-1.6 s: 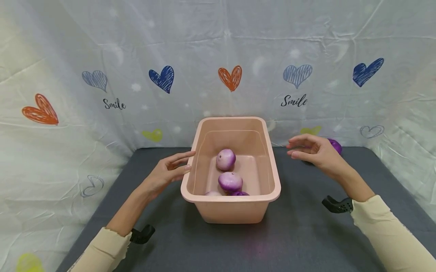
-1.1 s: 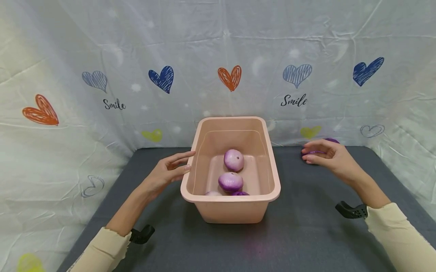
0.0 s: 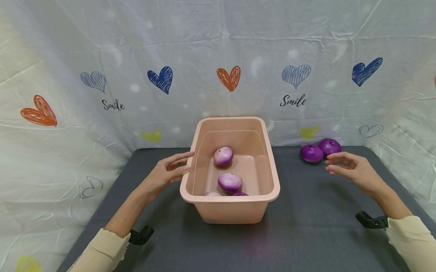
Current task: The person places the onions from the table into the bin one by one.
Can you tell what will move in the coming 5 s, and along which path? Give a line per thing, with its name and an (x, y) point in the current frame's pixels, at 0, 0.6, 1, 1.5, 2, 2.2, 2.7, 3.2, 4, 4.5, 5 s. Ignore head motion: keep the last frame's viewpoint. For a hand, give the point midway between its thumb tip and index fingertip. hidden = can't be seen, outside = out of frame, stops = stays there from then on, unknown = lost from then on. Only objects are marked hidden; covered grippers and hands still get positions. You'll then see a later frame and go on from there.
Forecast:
purple onion: (330, 148) (330, 148) (330, 148) (330, 148) (330, 148) (330, 148) (330, 148) (330, 148) (336, 150) (338, 152) (332, 151)
right hand: (312, 162) (321, 164) (325, 163) (322, 153) (319, 148) (316, 147) (312, 146) (309, 147) (317, 148) (321, 149) (317, 148)

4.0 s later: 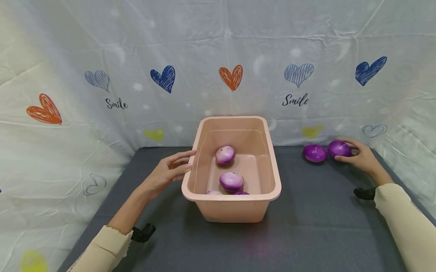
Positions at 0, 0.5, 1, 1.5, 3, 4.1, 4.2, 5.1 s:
purple onion: (339, 150) (341, 151) (335, 151) (328, 151) (264, 135) (227, 191) stops
right hand: (319, 148) (323, 149) (319, 148) (314, 149) (252, 135) (262, 140) (268, 141) (305, 155)

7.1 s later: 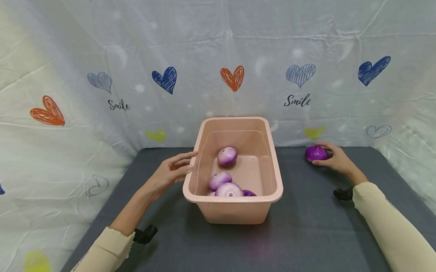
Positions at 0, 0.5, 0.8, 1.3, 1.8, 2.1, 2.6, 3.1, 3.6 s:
purple onion: (316, 155) (319, 156) (323, 157) (328, 159) (327, 155) (320, 147) (302, 139) (287, 132) (268, 131)
right hand: (298, 152) (301, 154) (305, 155) (311, 157) (311, 152) (305, 144) (289, 138) (275, 131) (258, 130)

